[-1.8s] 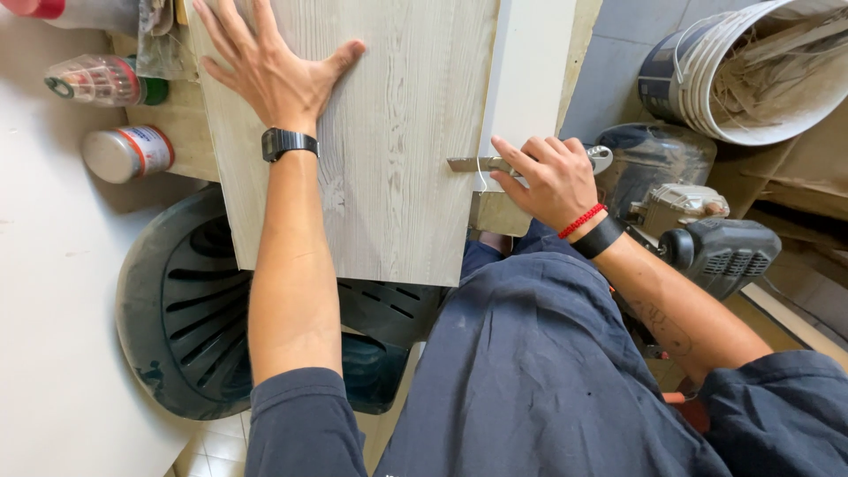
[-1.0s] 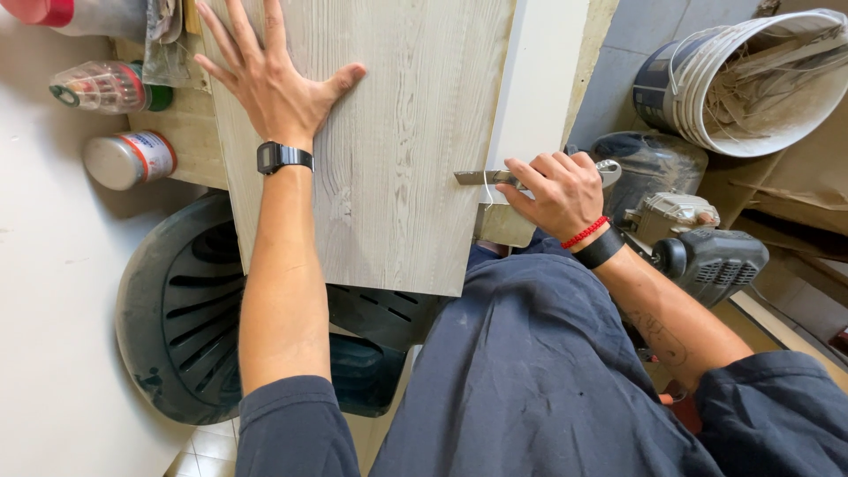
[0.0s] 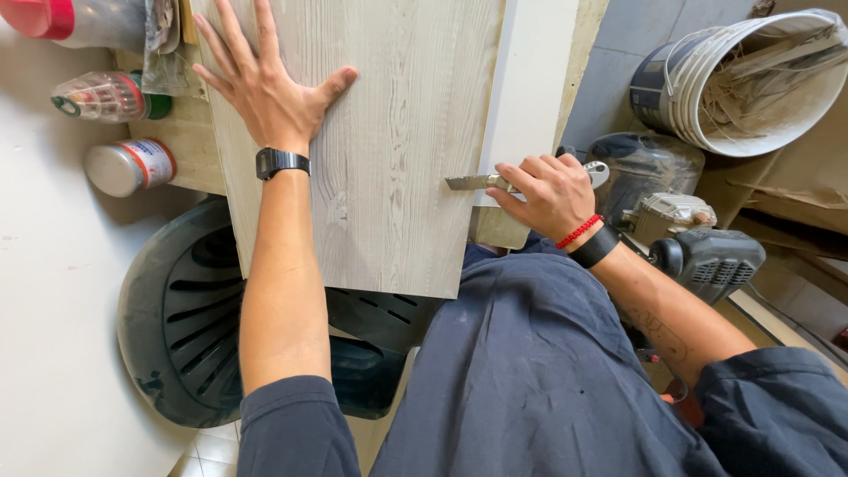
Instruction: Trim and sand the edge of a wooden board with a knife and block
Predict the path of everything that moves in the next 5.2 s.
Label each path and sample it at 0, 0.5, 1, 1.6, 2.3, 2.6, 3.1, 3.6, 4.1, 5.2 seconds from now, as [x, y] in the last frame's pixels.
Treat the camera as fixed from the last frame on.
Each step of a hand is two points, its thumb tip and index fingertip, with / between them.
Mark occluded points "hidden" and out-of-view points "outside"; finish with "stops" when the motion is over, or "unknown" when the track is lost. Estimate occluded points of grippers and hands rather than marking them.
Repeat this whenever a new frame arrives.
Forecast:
utility knife: [526, 179] [526, 172] [528, 163] [533, 140] [542, 90] [546, 53] [548, 37] [560, 28] outside [538, 61]
left hand: [361, 69]/outside [361, 70]/outside [362, 74]/outside [360, 74]/outside [358, 73]/outside [359, 73]/outside [356, 71]/outside [357, 71]/outside [356, 69]/outside [453, 175]/[432, 156]
right hand: [488, 186]/[504, 174] [487, 178]/[506, 168] [488, 168]/[510, 160] [491, 146]/[513, 138] [495, 98]/[524, 89] [501, 61]/[527, 52] [500, 45]/[528, 37] [510, 38]/[540, 30] outside [503, 65]/[498, 50]

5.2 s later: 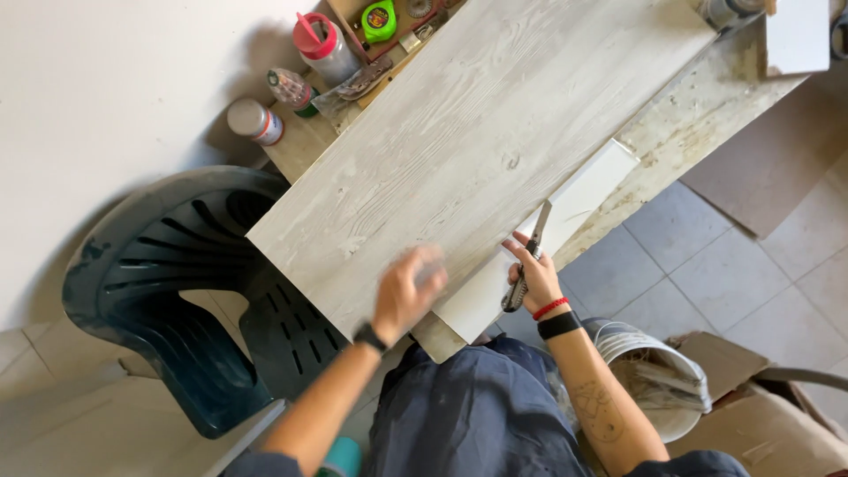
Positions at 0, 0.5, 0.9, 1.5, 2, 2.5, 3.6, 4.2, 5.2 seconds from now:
utility knife: [529, 256] [535, 248] [537, 240] [534, 191] [514, 117] hidden [534, 156] [538, 170] [632, 272]
large grey wood-grain board: [470, 143] [473, 147] [471, 156] [456, 121] [463, 111] [463, 127] [459, 136] [458, 143] [458, 154]
wooden batten with white panel scrap: hidden hidden hidden hidden [474, 165] hidden [528, 172] [549, 176] hidden
left hand: [449, 273]/[444, 256] [463, 267]/[481, 257] [433, 253]/[454, 247] [419, 252]/[445, 239] [418, 246]/[449, 233] [419, 253]/[444, 236] [412, 254]/[433, 242] [419, 257]/[442, 250] [439, 261]/[460, 257]
right hand: [511, 243]/[513, 235] [515, 239]/[514, 228] [513, 239]/[514, 221] [523, 193]/[531, 183] [509, 136]/[511, 135] [508, 133]/[503, 131] [500, 179]/[530, 181] [511, 189]/[538, 187] [611, 259]/[622, 262]

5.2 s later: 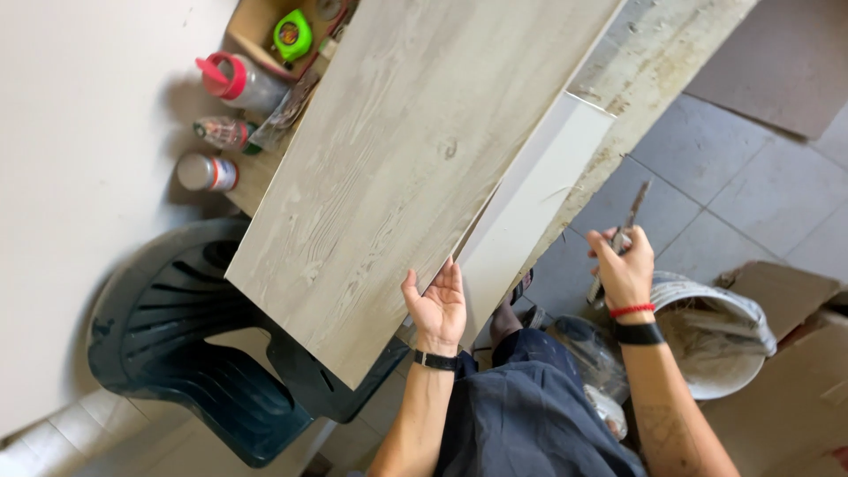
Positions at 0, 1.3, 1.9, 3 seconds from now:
utility knife: [619, 242] [510, 206] [509, 198] [483, 221]
large grey wood-grain board: [408, 156] [401, 157] [401, 157] [389, 159]
left hand: [412, 273]/[435, 263] [423, 278]/[447, 264] [336, 231]/[326, 212] [306, 99]/[302, 111]
right hand: [593, 233]/[607, 233] [488, 194]/[492, 198] [479, 199]/[494, 200] [460, 224]/[468, 202]

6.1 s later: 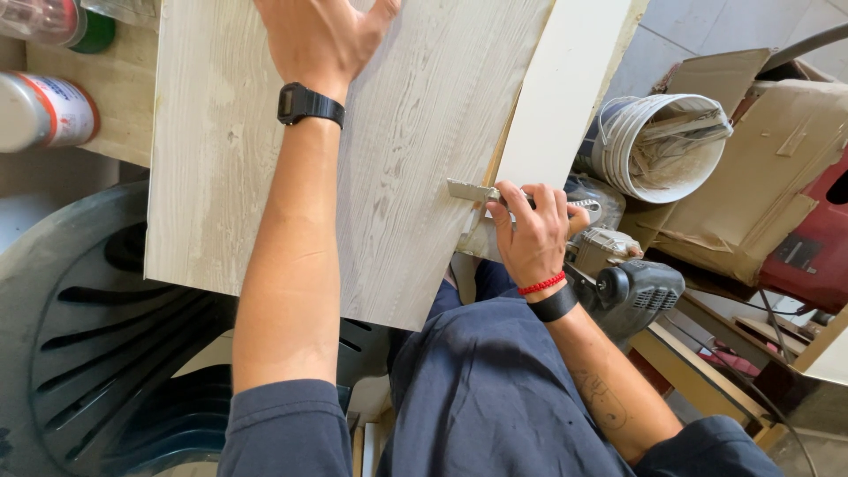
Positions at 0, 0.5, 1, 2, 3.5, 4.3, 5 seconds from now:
utility knife: [521, 200] [528, 188] [525, 198] [542, 161] [545, 146] [547, 145] [552, 142]
right hand: [493, 198]/[500, 190] [498, 183]/[505, 177] [493, 196]/[501, 189] [509, 157]/[516, 151] [515, 145]/[520, 133] [514, 144]/[523, 128] [524, 143]/[524, 134]

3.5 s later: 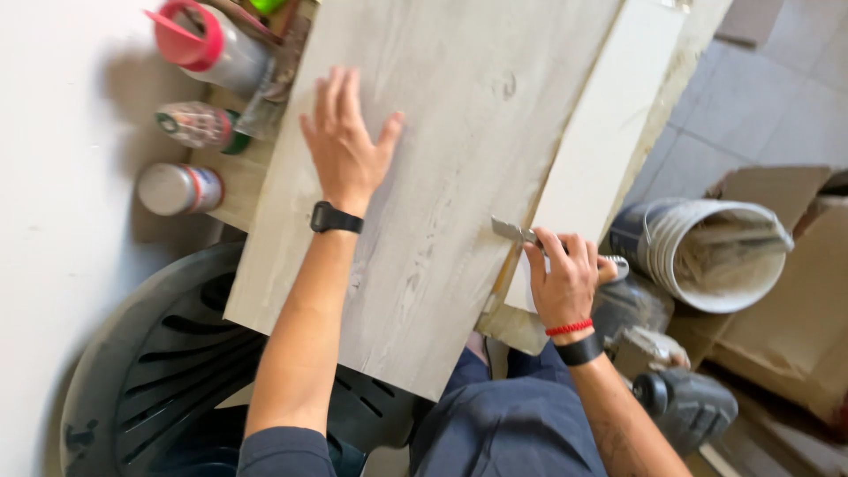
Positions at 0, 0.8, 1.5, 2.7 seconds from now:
utility knife: [556, 248] [560, 246] [564, 245] [582, 212]
left hand: [397, 114]/[353, 72] [343, 76]/[305, 66] [439, 102]/[339, 41] [439, 107]/[351, 39]
right hand: [530, 244]/[536, 235] [531, 243]/[540, 230] [539, 242]/[539, 235] [555, 207]/[557, 203]

